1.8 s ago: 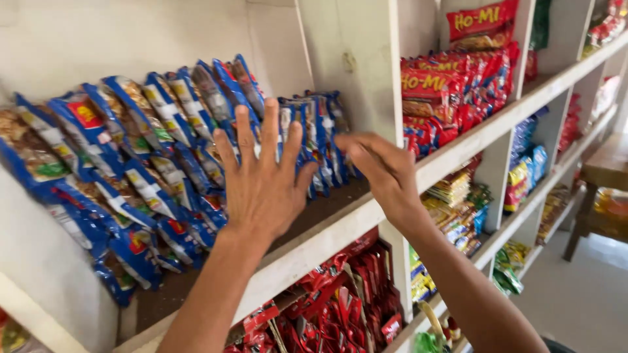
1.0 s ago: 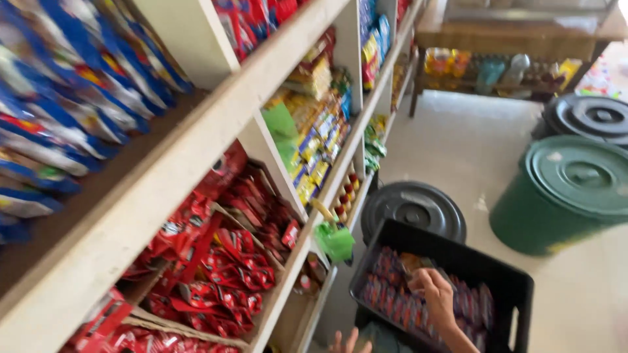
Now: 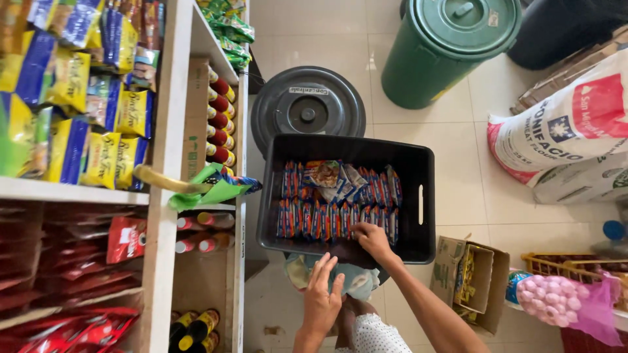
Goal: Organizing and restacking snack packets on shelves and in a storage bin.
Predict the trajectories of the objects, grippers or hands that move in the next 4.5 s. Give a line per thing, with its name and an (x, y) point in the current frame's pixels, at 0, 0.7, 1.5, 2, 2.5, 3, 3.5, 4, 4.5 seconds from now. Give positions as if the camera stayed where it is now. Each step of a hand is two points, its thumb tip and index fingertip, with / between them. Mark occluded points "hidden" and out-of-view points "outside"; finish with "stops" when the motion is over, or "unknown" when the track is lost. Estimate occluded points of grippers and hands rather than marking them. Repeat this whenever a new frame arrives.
blue instant noodle packet: (322, 174) (326, 174) (311, 220) (322, 240) (314, 253) (317, 266) (308, 258) (302, 255) (300, 261)
blue instant noodle packet: (335, 186) (335, 186) (335, 186) (335, 186) (335, 186) (335, 186) (324, 180) (323, 187) (320, 209)
left hand: (340, 274)/(334, 258) (323, 251)/(318, 239) (301, 233)/(298, 227) (312, 241)/(309, 232) (317, 250)/(312, 238) (322, 257)/(317, 246) (309, 255)/(305, 247) (304, 255)/(282, 243) (301, 253)/(299, 241)
right hand: (357, 230)/(353, 227) (337, 188)/(338, 185) (329, 217)/(320, 206) (327, 212)/(317, 218) (322, 207)/(321, 206) (307, 241)/(309, 236) (335, 191)/(346, 176) (336, 196)/(340, 192) (338, 213)/(340, 210)

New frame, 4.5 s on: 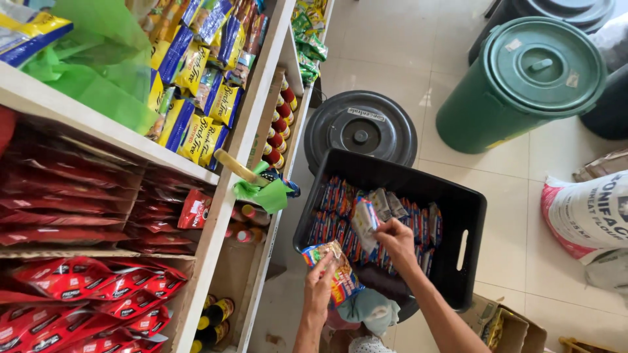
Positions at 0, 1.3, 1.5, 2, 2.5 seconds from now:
blue instant noodle packet: (334, 271) (326, 265) (333, 271) (319, 290) (328, 298)
blue instant noodle packet: (365, 225) (358, 286) (364, 305) outside outside
left hand: (333, 264)/(333, 251) (349, 272)/(349, 256) (354, 280)/(346, 257) (344, 294)/(344, 275) (355, 296)/(352, 282)
right hand: (377, 234)/(379, 232) (364, 244)/(367, 247) (346, 257)/(348, 251) (372, 246)/(375, 257) (389, 265)/(386, 260)

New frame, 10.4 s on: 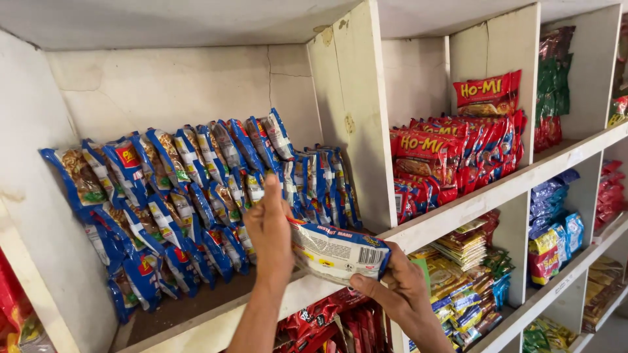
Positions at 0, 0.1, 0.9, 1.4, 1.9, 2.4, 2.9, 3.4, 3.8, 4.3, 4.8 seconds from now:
blue instant noodle packet: (339, 253) (335, 245) (321, 111) (288, 115) (294, 131) (299, 137) (299, 137) hidden hidden hidden hidden
left hand: (271, 183)/(280, 223) (260, 170)/(268, 211) (279, 152)/(293, 142) (277, 152)/(286, 143) (279, 154)/(288, 144) (281, 155)/(293, 141) (386, 348)/(397, 329) outside outside outside outside
right hand: (357, 278)/(361, 247) (357, 271)/(360, 242) (319, 131)/(343, 96) (302, 128)/(297, 92) (301, 134)/(300, 131) (315, 113)/(314, 117) (425, 253)/(404, 240) outside outside outside outside

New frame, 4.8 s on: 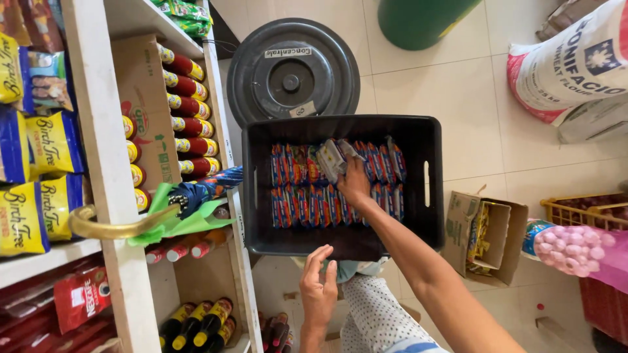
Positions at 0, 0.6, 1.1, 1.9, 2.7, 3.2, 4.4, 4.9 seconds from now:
blue instant noodle packet: (331, 160) (323, 167) (309, 215) (321, 221) (314, 224) (289, 216) (248, 254) (242, 290)
blue instant noodle packet: (349, 152) (349, 152) (349, 152) (349, 152) (343, 161) (300, 218) (266, 323) (210, 335)
left hand: (333, 261)/(331, 248) (315, 224)/(307, 213) (310, 214)/(304, 201) (313, 218)/(309, 203) (309, 224)/(310, 213) (308, 220)/(294, 206) (273, 325)/(264, 301) outside/(192, 322)
right hand: (341, 174)/(347, 153) (327, 183)/(333, 167) (320, 219)/(320, 190) (322, 185)/(324, 168) (357, 172)/(357, 166) (328, 267)/(318, 258) (277, 261)/(283, 256) (263, 332)/(267, 315)

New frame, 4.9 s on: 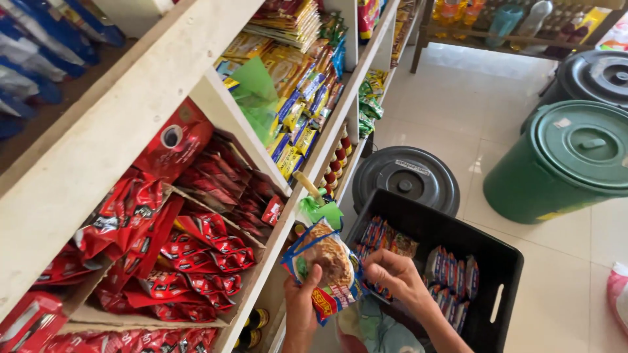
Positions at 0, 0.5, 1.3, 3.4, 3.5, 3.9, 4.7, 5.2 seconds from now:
blue instant noodle packet: (339, 267) (331, 254) (303, 238) (173, 264) (198, 261) (169, 250) outside outside
blue instant noodle packet: (322, 269) (305, 269) (292, 276) (215, 267) (225, 250) (198, 241) (72, 58) hidden
left hand: (317, 267)/(316, 255) (284, 267)/(290, 248) (262, 279)/(279, 255) unknown
right hand: (369, 272)/(367, 273) (353, 282)/(356, 269) (318, 307)/(318, 291) (251, 265)/(245, 221) (262, 247)/(244, 212) (232, 259)/(225, 195) (101, 152)/(89, 6) unknown

